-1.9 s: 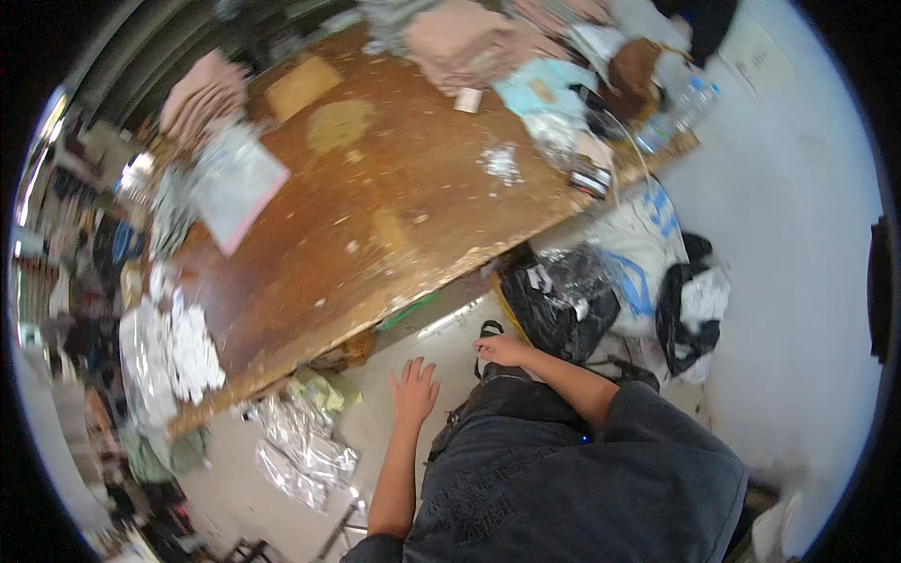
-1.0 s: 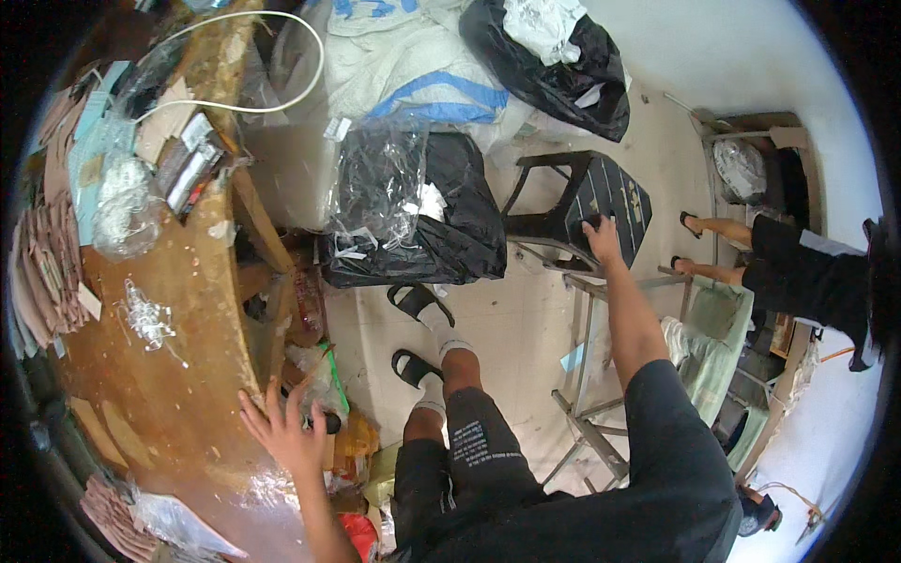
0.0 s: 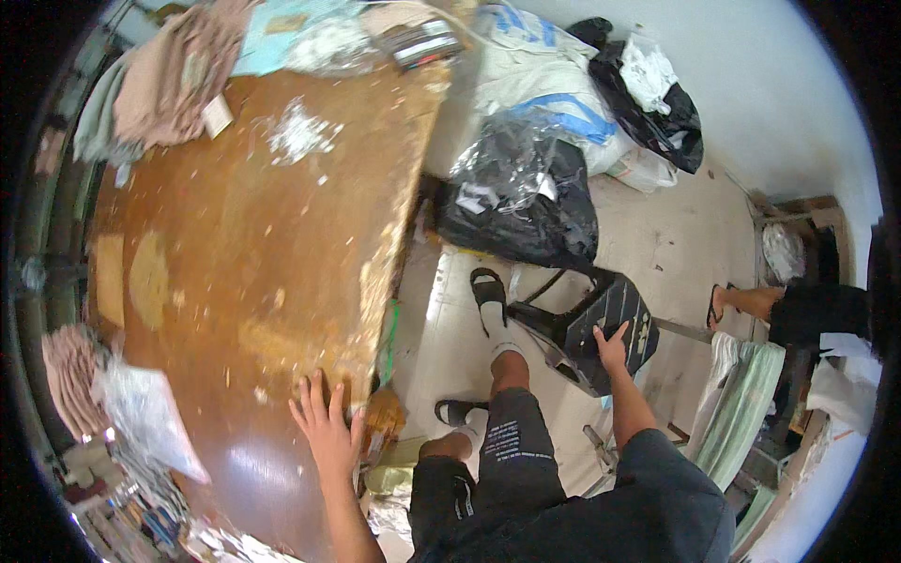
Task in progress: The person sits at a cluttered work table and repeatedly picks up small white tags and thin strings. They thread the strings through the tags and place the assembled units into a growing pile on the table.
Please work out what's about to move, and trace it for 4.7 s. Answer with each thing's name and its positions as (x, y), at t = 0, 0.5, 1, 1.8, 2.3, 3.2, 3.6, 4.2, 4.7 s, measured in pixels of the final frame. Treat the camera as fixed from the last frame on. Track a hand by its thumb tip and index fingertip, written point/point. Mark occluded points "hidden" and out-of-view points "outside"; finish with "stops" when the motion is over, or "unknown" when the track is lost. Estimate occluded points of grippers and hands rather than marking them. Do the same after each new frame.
black plastic stool: (591, 329) (539, 375) hidden hidden hidden hidden hidden hidden hidden
left hand: (357, 410)/(335, 382) (373, 402)/(348, 375) (381, 402)/(359, 380) (328, 447)/(303, 441) (317, 441)/(292, 437) (337, 457)/(316, 465) outside outside (336, 372)/(300, 362)
right hand: (594, 329)/(627, 324) (535, 388)/(575, 367) (488, 305)/(477, 291) (444, 368)/(445, 360) (434, 375)/(431, 370) (318, 459)/(303, 461) (330, 464)/(314, 462) (338, 468)/(319, 465) (331, 374)/(294, 369)

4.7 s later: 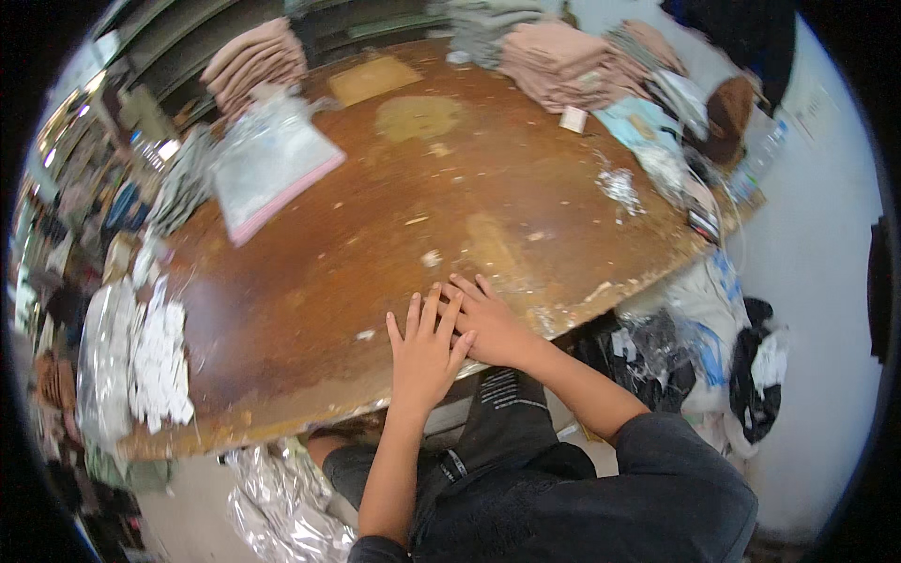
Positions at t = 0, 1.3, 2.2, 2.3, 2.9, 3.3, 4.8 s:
bunch of white strings: (618, 187) (488, 256) (490, 253) (491, 251) (503, 256) stops
left hand: (468, 337)/(452, 300) (469, 281)/(462, 264) (423, 255)/(416, 251) (393, 263)/(386, 257) (374, 285)/(368, 272) (289, 410)/(276, 402) (345, 446)/(340, 446)
right hand: (449, 336)/(432, 299) (494, 272)/(498, 244) (510, 270)/(519, 265) (512, 268)/(522, 262) (387, 287)/(391, 276) (385, 282)/(396, 301) (304, 386)/(305, 337)

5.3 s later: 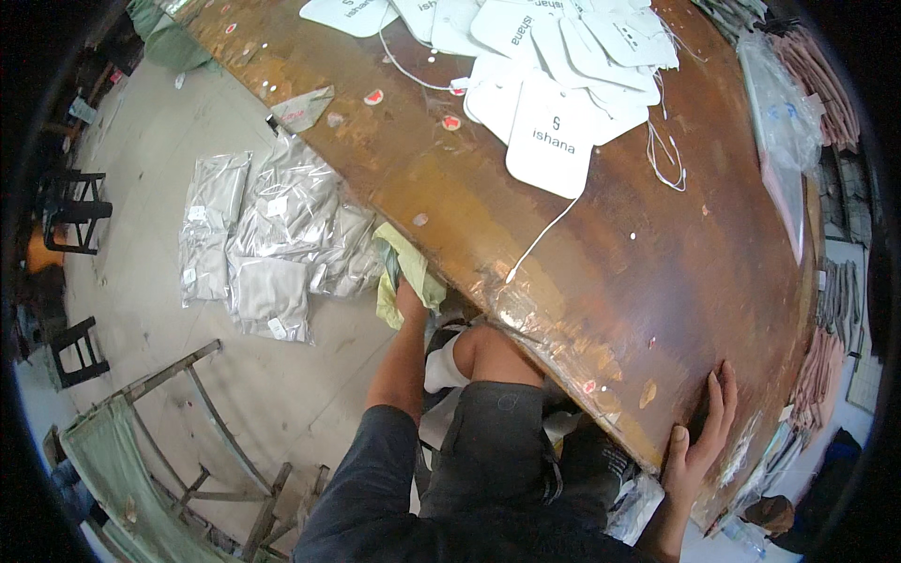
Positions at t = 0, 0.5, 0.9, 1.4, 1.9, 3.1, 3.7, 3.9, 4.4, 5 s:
thick stack of white tags: hidden (394, 275) (356, 294) (711, 428) (726, 418) (719, 427) (726, 431) stops
small white paper scrap: hidden hidden hidden hidden hidden hidden hidden hidden (720, 423) (773, 424)
left hand: (425, 278)/(414, 273) (407, 281)/(392, 269) (376, 313)/(359, 288) (685, 461)/(720, 407) (706, 426)/(741, 397) (706, 446)/(731, 410) (713, 447)/(737, 428) (713, 447)/(736, 430) (709, 449)/(735, 428) (718, 442)/(743, 417)
right hand: (678, 422)/(715, 374) (672, 420)/(708, 375) (666, 402)/(702, 363) (697, 481)/(750, 426) (713, 438)/(743, 410) (709, 445)/(723, 429) (721, 443)/(728, 437) (725, 441)/(729, 437) (726, 421)/(724, 422) (751, 443)/(753, 438)

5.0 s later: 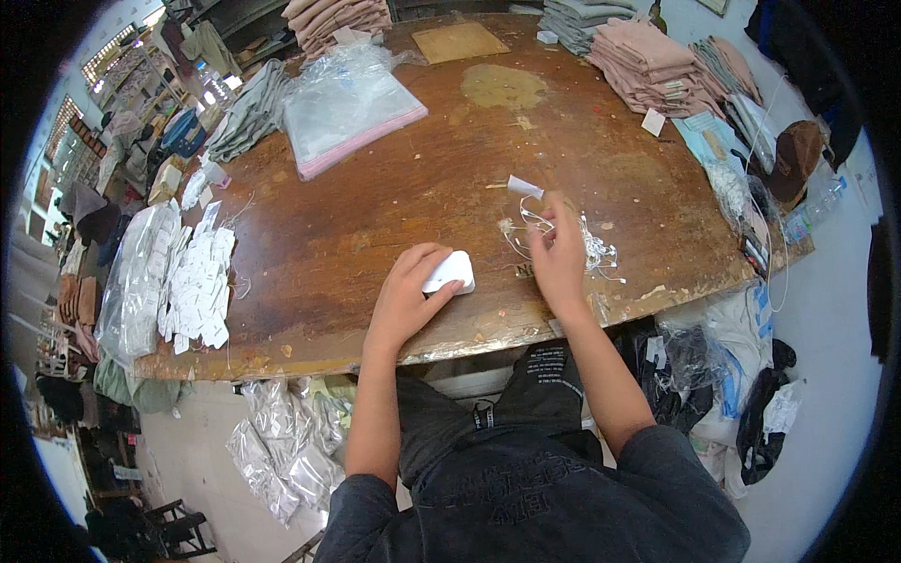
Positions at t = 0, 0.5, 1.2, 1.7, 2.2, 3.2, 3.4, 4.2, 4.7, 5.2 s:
thick stack of white tags: (450, 273) (451, 272) (444, 274) (452, 276) (445, 282) (441, 287) (443, 285) (431, 306) (433, 301) (417, 274)
long white paper strip: hidden hidden (396, 280) (313, 364) hidden hidden hidden hidden hidden hidden
white paper band loop: hidden hidden hidden hidden hidden (452, 284) (456, 283) (453, 303) (465, 296) (538, 279)
left hand: (456, 285)/(446, 249) (460, 286)/(450, 247) (371, 278)/(375, 267) (268, 382)/(267, 366) (366, 354)/(356, 336) (433, 308)/(430, 263) (433, 308)/(427, 261) (423, 329)/(417, 286) (423, 326)/(418, 280) (416, 301)/(400, 264)
right hand: (525, 227)/(531, 219) (458, 258)/(475, 266) (452, 298)/(439, 253) (458, 296)/(448, 252) (453, 305)/(442, 263) (450, 309)/(439, 261) (453, 309)/(436, 261) (451, 332)/(441, 281) (454, 332)/(439, 281) (531, 261)/(544, 234)

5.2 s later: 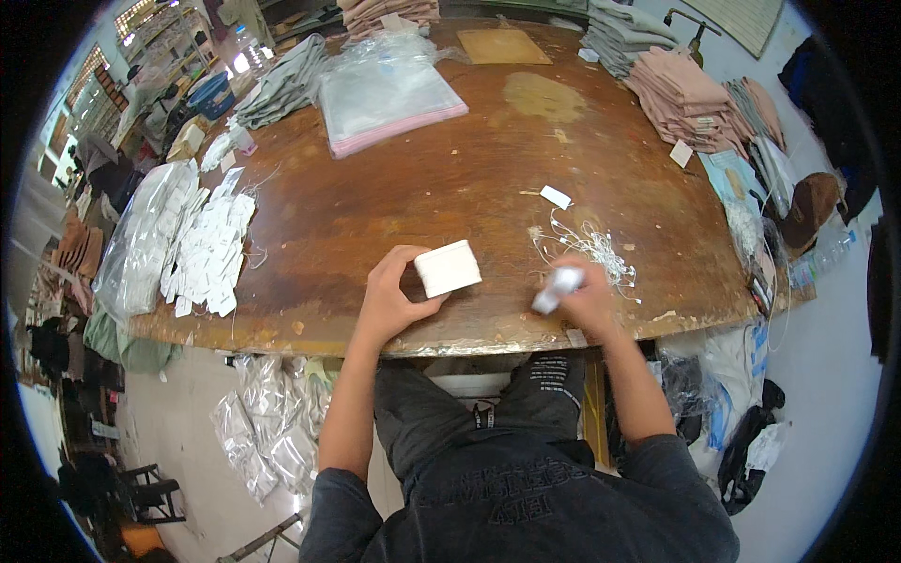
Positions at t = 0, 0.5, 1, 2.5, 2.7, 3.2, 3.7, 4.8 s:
thick stack of white tags: (448, 267) (473, 190) (459, 198) stops
thin stack of white tags: hidden hidden hidden (468, 222) (477, 271) (445, 284) (436, 283) (430, 294)
white paper band loop: (558, 289) (705, 228) stops
thin white string: hidden hidden hidden hidden hidden hidden (485, 268) (458, 264)
left hand: (440, 294)/(430, 255) (456, 218)/(464, 188) (436, 223)/(453, 195) (479, 245)/(453, 198) (489, 290)/(466, 235) (449, 278)/(455, 263) (452, 284)/(442, 264) (456, 288)/(444, 275)
right hand: (556, 270)/(572, 245) (533, 252)/(546, 227) (542, 259)/(550, 248) (505, 249)/(513, 233) (478, 271)/(476, 253) (529, 251)/(530, 241) (497, 264)/(500, 258) (463, 268)/(464, 269)

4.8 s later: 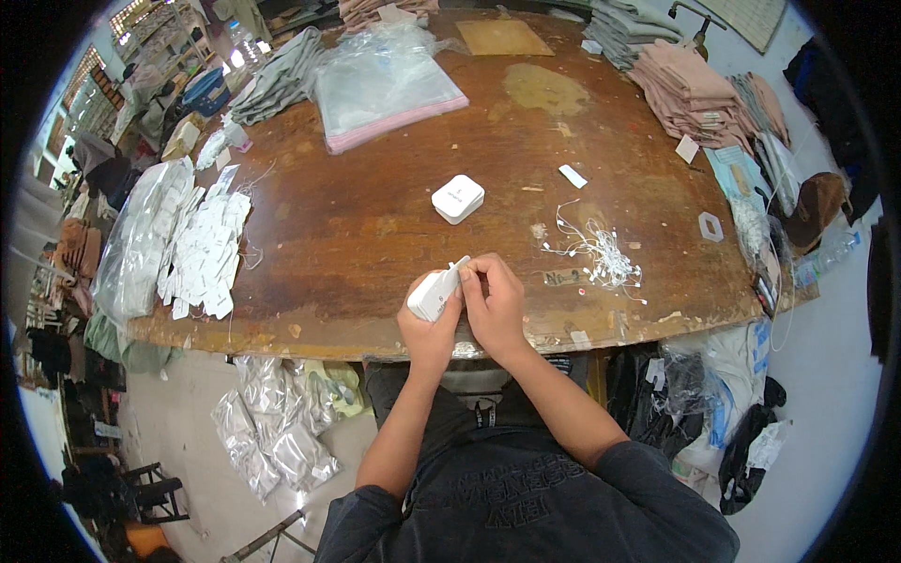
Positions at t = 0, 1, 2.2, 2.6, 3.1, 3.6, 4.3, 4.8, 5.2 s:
thin stack of white tags: (431, 296) (334, 295) (421, 300) (421, 307) (444, 313) (427, 319) (424, 317) (381, 310) (425, 327)
white hang tag: (449, 281) (416, 288) stops
white hang tag: hidden hidden (446, 296) (446, 298) (445, 286) (435, 283) (439, 283) (422, 305) (415, 292)
thin white string: hidden hidden hidden (533, 271) (532, 273) (529, 275) (522, 278) (479, 260) (453, 282)
left hand: (457, 289)/(445, 276) (354, 282)/(341, 276) (441, 296)/(427, 273) (442, 298)/(429, 282) (447, 307)/(442, 290) (438, 306)/(431, 290) (441, 308)/(432, 292) (409, 306)/(392, 294) (427, 327)/(427, 308)
right hand: (464, 269)/(465, 270) (541, 253)/(537, 244) (487, 266)/(490, 257) (457, 278)/(465, 273) (458, 277)/(468, 271) (462, 281)/(468, 275) (447, 286)/(456, 277) (515, 247)/(521, 241) (518, 283)/(511, 271)

